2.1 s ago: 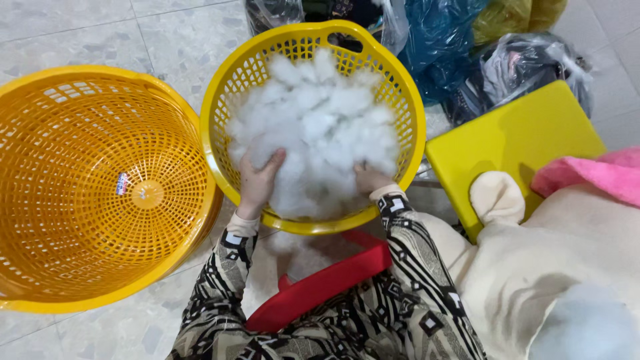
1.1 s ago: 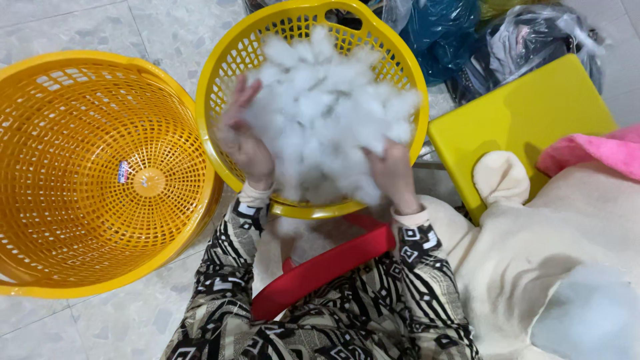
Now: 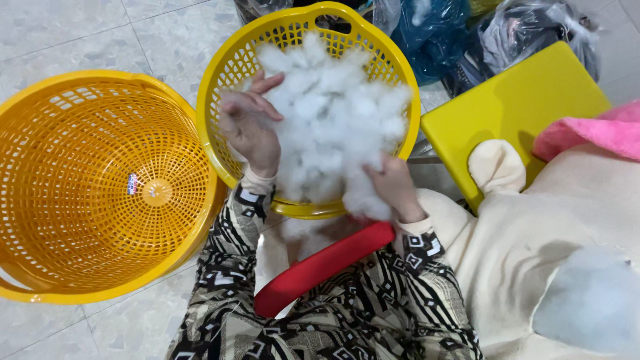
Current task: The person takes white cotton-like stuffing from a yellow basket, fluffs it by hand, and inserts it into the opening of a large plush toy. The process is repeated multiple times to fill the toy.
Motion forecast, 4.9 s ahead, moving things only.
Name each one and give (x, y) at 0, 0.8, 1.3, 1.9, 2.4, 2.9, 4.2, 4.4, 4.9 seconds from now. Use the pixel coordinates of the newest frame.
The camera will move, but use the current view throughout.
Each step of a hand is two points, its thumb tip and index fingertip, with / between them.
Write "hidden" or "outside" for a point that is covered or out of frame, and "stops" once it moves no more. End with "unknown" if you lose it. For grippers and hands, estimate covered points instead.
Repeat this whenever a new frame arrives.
large fluffy clump of white stuffing: (366, 185) (398, 150) (362, 161) (304, 174) (331, 162) (324, 205) (371, 177) (368, 173) (351, 179)
left hand: (240, 111)/(270, 108) (361, 141)/(362, 111) (371, 169)/(373, 134) (313, 169)/(305, 133) (330, 175)/(330, 139) (330, 201)/(336, 182) (282, 97)/(264, 64) (299, 112)/(283, 83) (293, 110)/(300, 111)
right hand: (364, 164)/(365, 152) (397, 145)/(404, 132) (384, 154)/(384, 123) (401, 126)/(409, 111) (331, 172)/(336, 136) (436, 66)/(438, 53) (364, 175)/(392, 138) (357, 178)/(399, 131) (358, 184)/(375, 136)

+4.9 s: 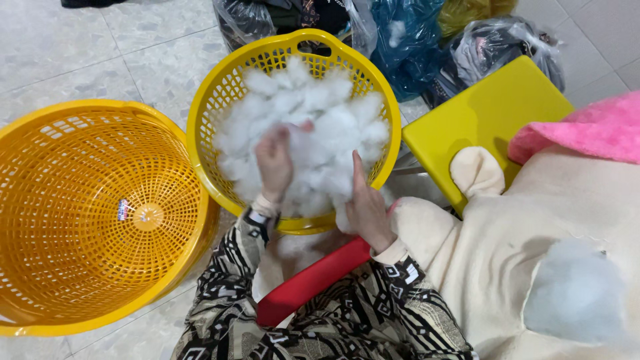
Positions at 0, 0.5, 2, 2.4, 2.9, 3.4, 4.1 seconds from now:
large fluffy clump of white stuffing: (342, 192) (346, 194) (299, 208) (321, 165) (361, 159) (390, 164) (354, 151)
left hand: (283, 129)/(291, 130) (267, 136)/(242, 122) (293, 200)/(298, 188) (305, 165)/(306, 141) (329, 97)/(341, 86) (363, 139)/(371, 114) (359, 158)/(355, 124)
right hand: (349, 197)/(362, 151) (347, 181)/(352, 160) (361, 118)/(386, 87) (328, 178)/(339, 138) (367, 176)/(363, 168) (398, 174)/(398, 150) (351, 177)/(374, 133)

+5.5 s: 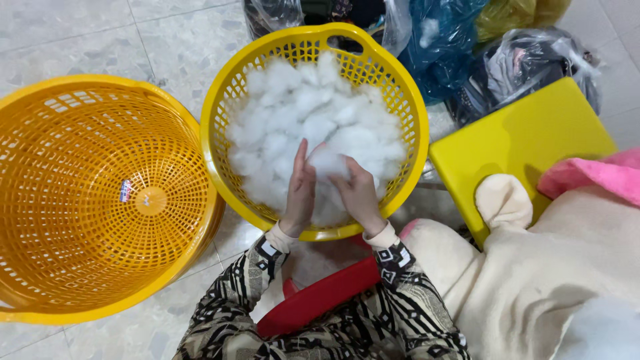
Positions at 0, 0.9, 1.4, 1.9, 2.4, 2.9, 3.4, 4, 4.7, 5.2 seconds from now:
large fluffy clump of white stuffing: (326, 168) (347, 163) (336, 166) (321, 193) (323, 182) (355, 185) (340, 194) (315, 191) (322, 185) (370, 167)
left hand: (315, 170)/(311, 145) (276, 110)/(264, 96) (327, 167)/(329, 154) (318, 196)/(323, 187) (306, 179)/(316, 160) (273, 94)/(246, 65) (340, 200)/(332, 188) (303, 178)/(308, 170) (286, 144)/(306, 156) (316, 145)/(304, 112)
right hand: (329, 174)/(331, 154) (347, 169)/(358, 152) (345, 170)/(361, 147) (437, 118)/(438, 120) (317, 196)/(330, 163) (358, 180)/(359, 174) (346, 182)/(354, 182) (350, 150)/(359, 133) (326, 198)/(324, 190) (384, 175)/(395, 155)

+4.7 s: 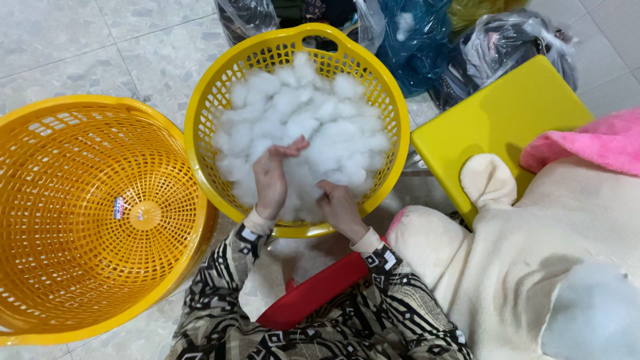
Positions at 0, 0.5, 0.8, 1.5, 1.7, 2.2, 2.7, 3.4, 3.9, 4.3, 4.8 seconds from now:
large orange-yellow plastic basket: (104, 218) (104, 218) (104, 218) (53, 217) (56, 218) outside (62, 159) (315, 119) (327, 104) stops
large fluffy clump of white stuffing: (315, 185) (358, 163) (344, 146) hidden hidden hidden hidden hidden hidden hidden hidden
left hand: (273, 146)/(295, 156) (307, 146)/(292, 114) (304, 149)/(288, 111) (185, 286)/(155, 251) (180, 291)/(164, 281) (140, 309)/(117, 315) (148, 288)/(147, 266) (311, 222)/(299, 204) (461, 231)/(487, 199) (579, 301)/(619, 272) outside
right hand: (320, 198)/(318, 190) (373, 169)/(381, 149) (361, 143)/(369, 116) (206, 242)/(165, 218) (211, 237)/(192, 235) (183, 234)/(172, 233) (259, 235)/(242, 218) (359, 207)/(357, 178) outside outside (499, 270)/(619, 282)

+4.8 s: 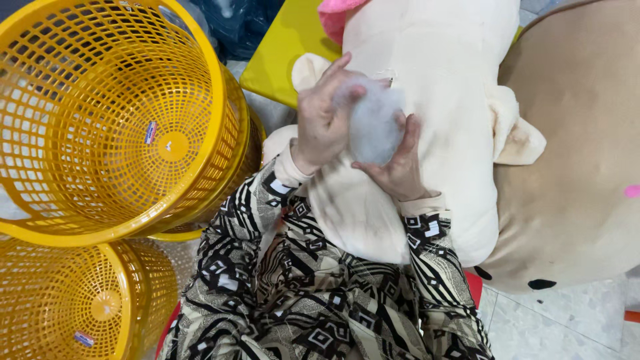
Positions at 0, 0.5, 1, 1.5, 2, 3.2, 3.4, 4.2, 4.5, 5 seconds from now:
large orange-yellow plastic basket: (125, 125) (125, 125) (120, 138) (134, 146) (121, 134) (85, 145) stops
small tuft of white stuffing: (346, 94) (130, 100) (204, 176) stops
wad of bluish-white stuffing: hidden hidden hidden hidden hidden (412, 122) (450, 108) (104, 147) (134, 159) (67, 173)
left hand: (357, 86)/(370, 75) (136, 102)/(123, 83) (174, 243)/(170, 212) (248, 226)/(224, 225) (242, 189)/(227, 168) (380, 208)/(344, 131) (377, 209)/(341, 129) (88, 178)/(73, 112) (137, 162)/(123, 142) (105, 179)/(92, 166)
right hand: (353, 169)/(417, 117) (348, 156)/(393, 97) (211, 204)/(204, 185) (270, 185)/(257, 166) (406, 136)/(424, 90) (436, 105)/(433, 100) (459, 85)/(459, 74) (156, 157)/(128, 146) (165, 135)/(161, 98) (193, 67)/(188, 49)

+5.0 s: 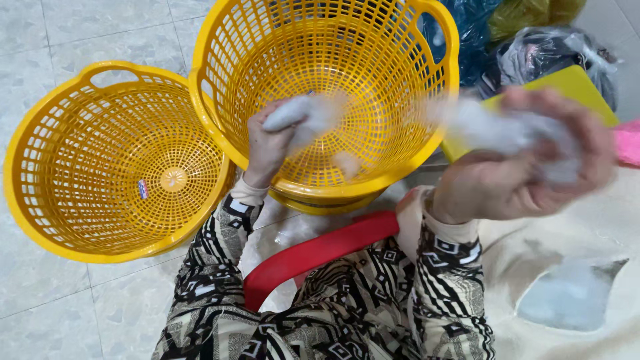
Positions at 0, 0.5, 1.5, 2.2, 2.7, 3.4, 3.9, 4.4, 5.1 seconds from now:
wad of bluish-white stuffing: (305, 115) (325, 121) (378, 137) (349, 162) (341, 161) (346, 176) (345, 162) (343, 163) (372, 149)
left hand: (302, 124)/(302, 107) (302, 114)/(312, 96) (318, 116)/(320, 88) (352, 166)/(357, 155) (351, 177)/(340, 143) (347, 181)/(347, 176) (344, 163)/(338, 142) (326, 146)/(337, 145) (369, 161)/(363, 124)
right hand: (519, 136)/(541, 125) (354, 144)/(375, 102) (376, 143)/(377, 131) (372, 144)/(367, 130) (381, 128)/(407, 85) (369, 141)/(359, 132) (359, 146)/(394, 108) (343, 165)/(342, 149) (383, 151)/(374, 146)

